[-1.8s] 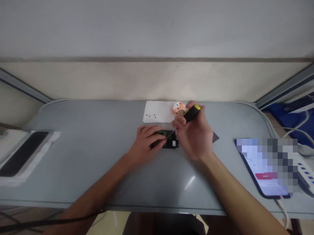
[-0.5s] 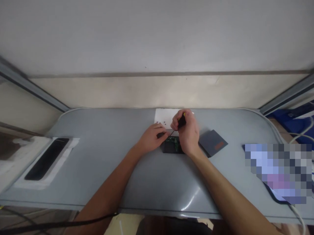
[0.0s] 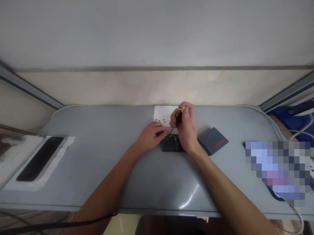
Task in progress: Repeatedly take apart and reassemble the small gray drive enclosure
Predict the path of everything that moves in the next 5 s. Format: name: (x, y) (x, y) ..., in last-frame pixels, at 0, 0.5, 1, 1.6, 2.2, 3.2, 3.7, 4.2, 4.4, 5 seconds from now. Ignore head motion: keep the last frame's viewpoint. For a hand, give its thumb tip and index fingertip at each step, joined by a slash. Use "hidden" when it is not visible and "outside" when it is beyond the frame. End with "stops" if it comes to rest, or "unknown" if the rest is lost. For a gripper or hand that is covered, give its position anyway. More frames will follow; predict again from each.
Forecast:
black and yellow screwdriver: (178, 119) (181, 116) (181, 117) (179, 117) (182, 119) (185, 117) (193, 113) (210, 107) (222, 105) (215, 147)
green circuit board: (175, 142) (175, 142) (175, 142) (175, 142) (175, 142) (175, 142) (175, 142) (175, 142) (175, 142) (175, 134)
dark gray enclosure base: (172, 144) (174, 144) (175, 144) (174, 144) (175, 144) (174, 144) (174, 143) (174, 143) (174, 143) (173, 136)
gray enclosure cover with red logo: (213, 141) (213, 141) (213, 141) (213, 141) (213, 141) (213, 141) (213, 141) (213, 141) (213, 141) (204, 140)
left hand: (170, 130)/(167, 137) (170, 131)/(167, 137) (169, 131)/(166, 137) (169, 131)/(167, 137) (169, 131)/(166, 137) (170, 131)/(167, 136) (171, 131)/(169, 133) (176, 119)/(174, 121) (183, 129)/(183, 122) (181, 142)/(183, 128)
right hand: (185, 107)/(179, 111) (193, 100)/(182, 108) (192, 99)/(182, 109) (189, 102)/(180, 110) (185, 104)/(184, 110) (197, 103)/(186, 111) (207, 100)/(197, 106) (231, 96)/(215, 102) (247, 94)/(223, 100) (207, 145)/(210, 134)

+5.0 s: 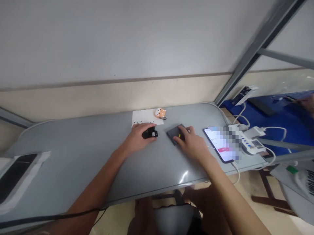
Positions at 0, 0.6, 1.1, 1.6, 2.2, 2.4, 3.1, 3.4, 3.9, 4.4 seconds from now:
black and yellow screwdriver: (183, 137) (176, 133) (173, 121) stops
green circuit board: (150, 133) (158, 152) (156, 151) (159, 150) stops
gray enclosure cover with red logo: (175, 134) (167, 131) stops
left hand: (156, 138)/(156, 126) (164, 157)/(167, 144) (151, 150)/(152, 145) (142, 138)/(147, 136) (147, 148)/(148, 148) (140, 141)/(144, 141) (138, 139)/(138, 139) (138, 138)/(137, 139) (140, 139)/(139, 138) (141, 143)/(141, 140)
right hand: (176, 136)/(179, 128) (167, 130)/(172, 126) (166, 126)/(169, 124) (165, 127)/(165, 126) stops

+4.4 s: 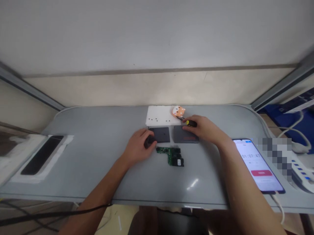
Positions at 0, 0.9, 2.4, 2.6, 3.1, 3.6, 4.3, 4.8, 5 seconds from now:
left hand: (154, 141)/(154, 138) (155, 141)/(153, 139) (146, 137)/(148, 126) (146, 138)/(148, 126) (145, 138)/(149, 129) stops

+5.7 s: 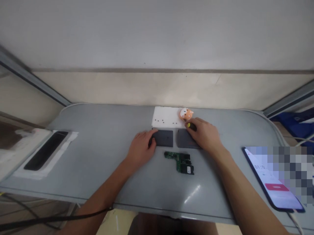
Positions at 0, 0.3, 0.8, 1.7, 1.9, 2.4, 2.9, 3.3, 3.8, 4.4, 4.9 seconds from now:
black and yellow screwdriver: (194, 127) (194, 128) (193, 127) (194, 127) (201, 124) (200, 166) (187, 148) (178, 139) (179, 138) (206, 126) (198, 120)
green circuit board: (182, 161) (182, 161) (182, 161) (182, 161) (182, 161) (180, 159) (170, 140) (165, 137) (165, 138) (168, 140) (169, 140)
left hand: (153, 139)/(157, 132) (153, 139)/(157, 132) (152, 139)/(157, 132) (153, 138)/(157, 131) (153, 138)/(156, 130) (154, 136)/(156, 127) (149, 133)/(153, 127) (150, 135)/(154, 129) (150, 137)/(154, 131) (165, 149)/(169, 133) (171, 147)/(175, 130)
right hand: (189, 125)/(186, 125) (189, 126)/(186, 125) (188, 125)/(186, 126) (190, 126)/(186, 126) (197, 121)/(192, 121) (187, 169)/(185, 159) (175, 154)/(175, 144) (167, 145)/(168, 137) (168, 151)/(169, 139) (217, 115)/(201, 120) (204, 110)/(198, 120)

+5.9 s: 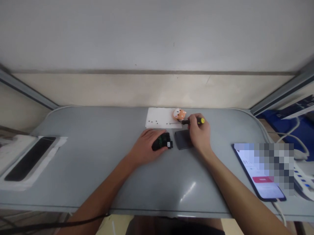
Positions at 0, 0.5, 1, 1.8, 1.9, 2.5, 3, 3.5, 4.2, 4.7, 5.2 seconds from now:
black and yellow screwdriver: (189, 122) (193, 120) (187, 125) (183, 128) (182, 129) (185, 132) (186, 126) (182, 127) (181, 127) (169, 120) (179, 122)
left hand: (166, 146)/(167, 132) (164, 145)/(165, 131) (158, 136)/(159, 131) (159, 137)/(159, 138) (159, 138)/(160, 139) (160, 142)/(161, 141) (163, 140)/(165, 138) (167, 147)/(167, 132) (167, 147)/(167, 137) (167, 145)/(165, 141) (168, 146)/(166, 142)
right hand: (192, 116)/(188, 121) (196, 114)/(193, 120) (189, 116)/(186, 125) (185, 117)/(184, 126) (183, 118)/(183, 127) (186, 122)/(185, 131) (184, 123)/(188, 118) (177, 124)/(182, 122) (177, 124)/(181, 122) (162, 121)/(166, 121) (171, 114)/(175, 113)

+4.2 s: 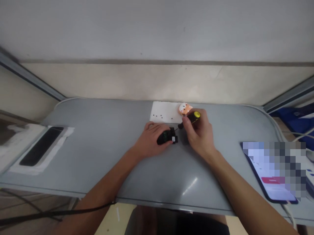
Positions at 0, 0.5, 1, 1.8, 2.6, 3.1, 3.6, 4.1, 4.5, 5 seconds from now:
black and yellow screwdriver: (187, 121) (175, 114) (186, 115) (183, 115) (185, 121) (185, 117) (185, 117) (186, 115) stops
right hand: (183, 119)/(187, 117) (168, 114)/(171, 114) (178, 107)/(182, 107) (192, 99)/(181, 102) (188, 104)/(181, 116) (193, 101)/(183, 111) (195, 101)/(180, 106) (199, 97)/(182, 106) (190, 102)/(180, 107) (196, 97)/(181, 101)

